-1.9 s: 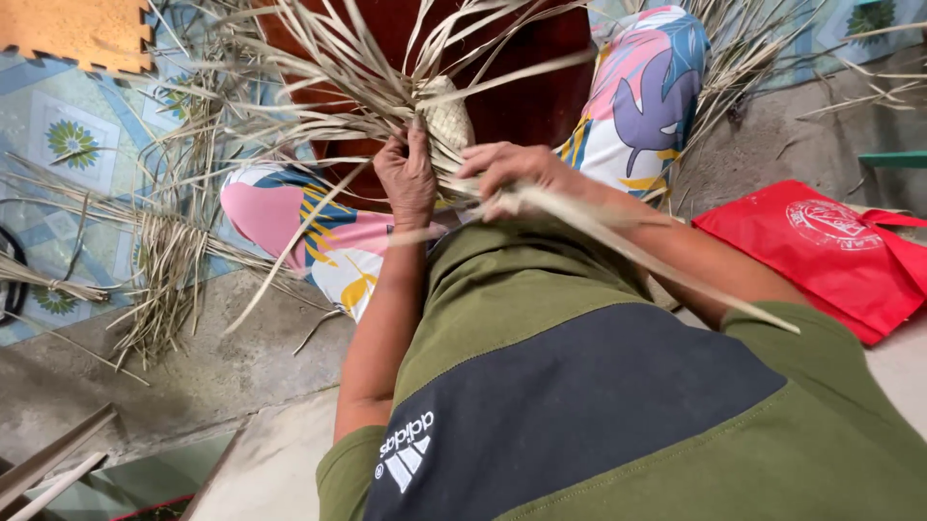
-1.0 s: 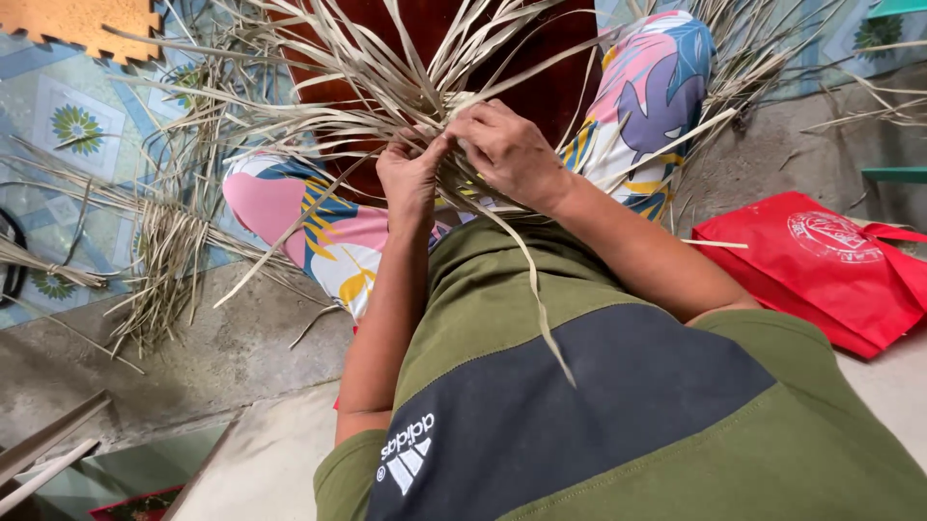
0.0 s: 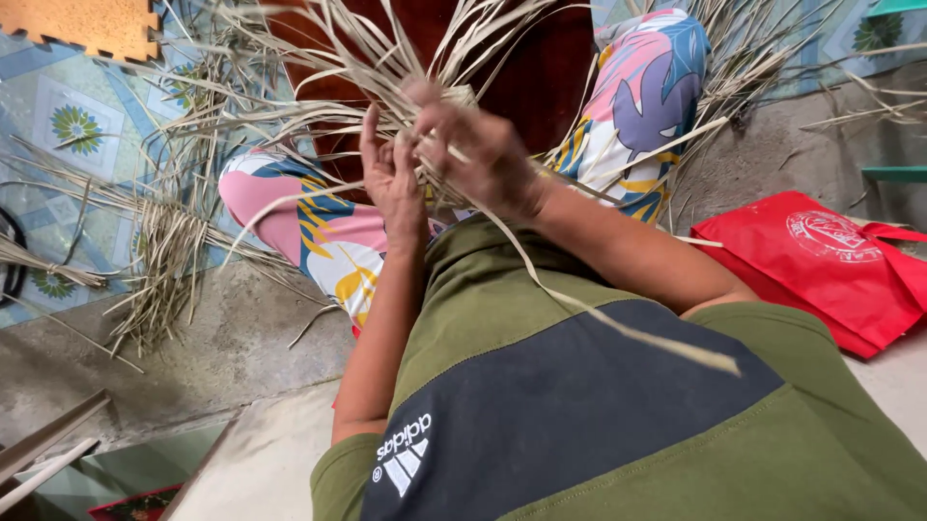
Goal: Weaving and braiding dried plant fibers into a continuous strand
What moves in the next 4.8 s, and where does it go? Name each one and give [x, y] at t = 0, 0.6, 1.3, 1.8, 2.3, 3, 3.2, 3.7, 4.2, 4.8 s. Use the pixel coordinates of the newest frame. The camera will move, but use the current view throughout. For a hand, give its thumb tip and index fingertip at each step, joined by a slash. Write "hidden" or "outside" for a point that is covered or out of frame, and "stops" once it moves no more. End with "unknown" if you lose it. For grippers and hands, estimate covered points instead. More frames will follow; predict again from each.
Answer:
woven palm-strip basket with loose ends: [437, 119] [445, 124] [425, 127] [425, 122] [424, 127] [424, 128] [424, 139] [429, 146] [425, 147] [418, 146]
left hand: [405, 139]/[371, 113] [431, 135]/[439, 122] [192, 252]/[97, 282] [420, 138]/[411, 138] [417, 148]/[412, 150] [307, 234]/[311, 232] [259, 304]/[262, 306] [297, 201]/[289, 183] [403, 160]/[405, 177] [400, 175]/[407, 184]
right hand: [419, 145]/[417, 111] [437, 110]/[429, 105] [422, 126]/[421, 129] [432, 136]/[414, 122] [431, 138]/[406, 122] [436, 144]/[425, 143] [439, 145]/[431, 147] [454, 136]/[418, 126] [430, 130]/[442, 100] [443, 157]/[437, 113]

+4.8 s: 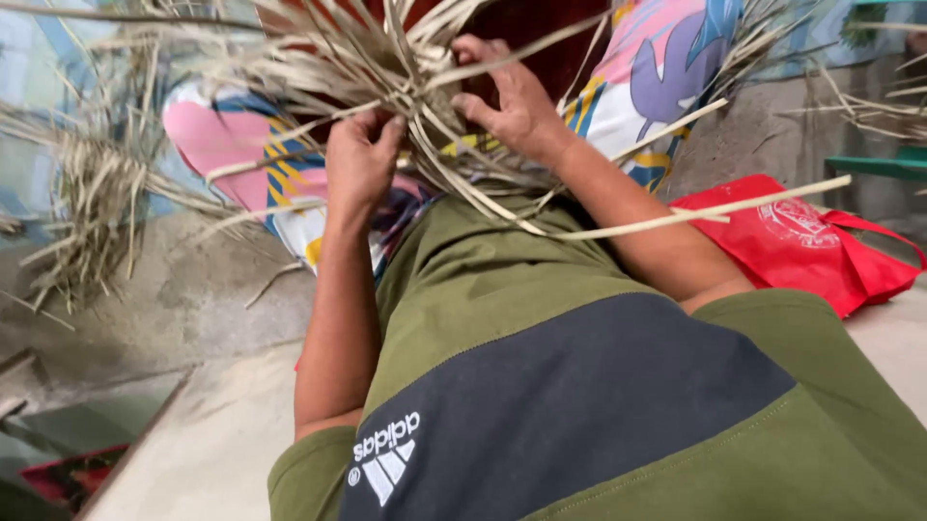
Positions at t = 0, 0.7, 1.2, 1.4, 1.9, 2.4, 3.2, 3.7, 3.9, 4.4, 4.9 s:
woven palm-strip basket with loose ends: [427, 90] [417, 121] [429, 110] [421, 115] [429, 106] [426, 111] [423, 108] [428, 113] [433, 121] [428, 110] [440, 130]
left hand: [403, 123]/[409, 135] [396, 120]/[401, 127] [396, 116]/[406, 112] [390, 121]/[390, 119] [396, 122]/[404, 113] [399, 122]/[408, 120] [402, 116]/[405, 117] [409, 122]/[413, 128] [407, 118]/[405, 115] [403, 115]/[409, 141] [423, 115]/[428, 119]
right hand: [457, 106]/[455, 51] [402, 119]/[409, 110] [401, 94]/[410, 88] [394, 104]/[391, 94] [403, 99]/[399, 93] [408, 142]/[401, 136] [425, 141]/[422, 138] [386, 109]/[391, 95] [398, 95]/[405, 91] [429, 127]/[418, 130] [390, 67]/[347, 62]

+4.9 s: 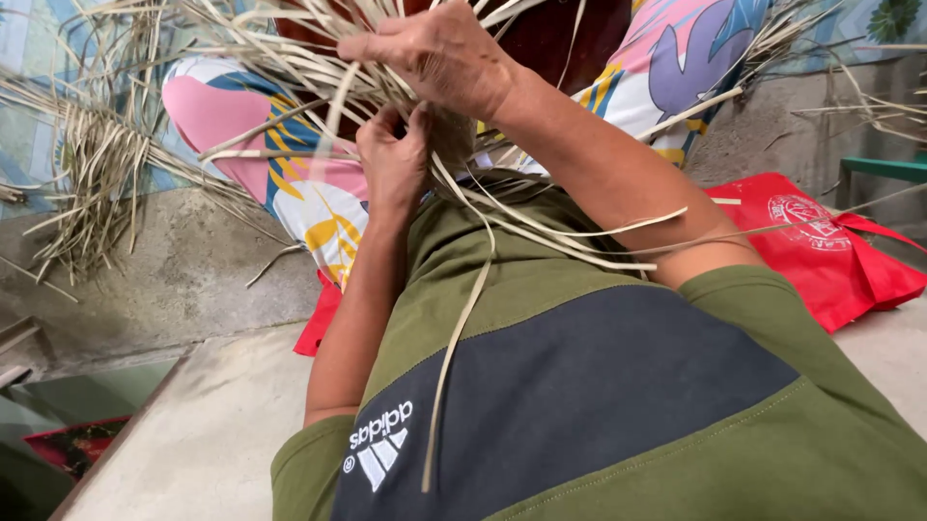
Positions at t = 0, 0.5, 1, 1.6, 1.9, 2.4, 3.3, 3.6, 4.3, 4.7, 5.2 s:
woven palm-strip basket with loose ends: [440, 119] [431, 87] [429, 81] [439, 74] [433, 68] [444, 75] [401, 95] [410, 90] [415, 97] [425, 109] [428, 105]
left hand: [424, 103]/[429, 107] [413, 82]/[421, 92] [407, 78]/[421, 98] [429, 75]/[426, 78] [432, 72]/[429, 64] [422, 67]/[405, 98] [378, 106]/[360, 109] [390, 99]/[386, 110] [395, 106]/[397, 119] [395, 109]/[409, 116] [391, 111]/[402, 99]
right hand: [389, 52]/[344, 45] [414, 62]/[411, 61] [416, 82]/[407, 73] [445, 92]/[436, 73] [429, 70]/[428, 59] [362, 184]/[358, 185] [409, 104]/[395, 94] [415, 111]/[397, 93] [402, 113]/[390, 104] [386, 95]/[389, 83] [396, 89]/[402, 82]

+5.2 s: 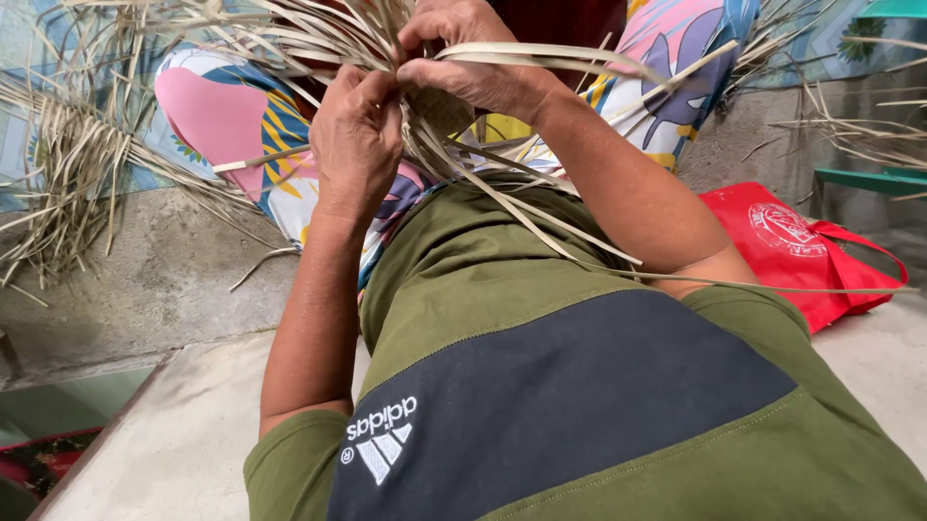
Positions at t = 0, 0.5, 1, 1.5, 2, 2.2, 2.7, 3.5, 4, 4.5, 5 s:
woven palm-strip basket with loose ends: [432, 93] [434, 97] [435, 91] [447, 99] [447, 107] [445, 111] [451, 113] [452, 107] [452, 105] [453, 102] [454, 91]
left hand: [394, 98]/[405, 87] [407, 95]/[419, 99] [406, 92]/[413, 87] [412, 94]/[416, 94] [425, 112]/[419, 94] [429, 110]/[426, 99] [437, 110]/[433, 115] [424, 102]/[431, 121] [421, 97]/[419, 98] [443, 107]/[446, 106] [427, 92]/[436, 104]
right hand: [400, 75]/[406, 68] [403, 79]/[404, 74] [415, 108]/[409, 96] [399, 71]/[405, 64] [417, 90]/[410, 81] [421, 93]/[417, 86] [432, 101]/[420, 95] [423, 71]/[406, 73] [428, 84]/[421, 80] [409, 60]/[405, 58] [459, 112]/[440, 110]

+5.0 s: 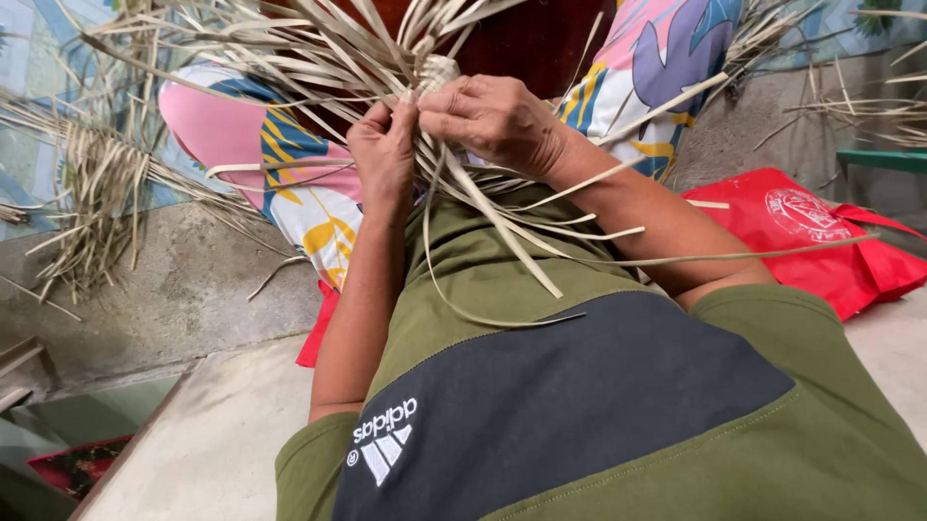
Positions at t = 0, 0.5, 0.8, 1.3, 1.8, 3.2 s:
left hand: [409, 98]/[419, 109] [408, 95]/[420, 103] [406, 99]/[414, 96] [408, 103]/[410, 95] [398, 83]/[397, 93] [427, 76]/[430, 78]
right hand: [434, 116]/[417, 116] [388, 32]/[409, 40] [402, 62]/[402, 62] [385, 44]/[388, 28] [421, 135]/[410, 138] [446, 36]/[443, 36]

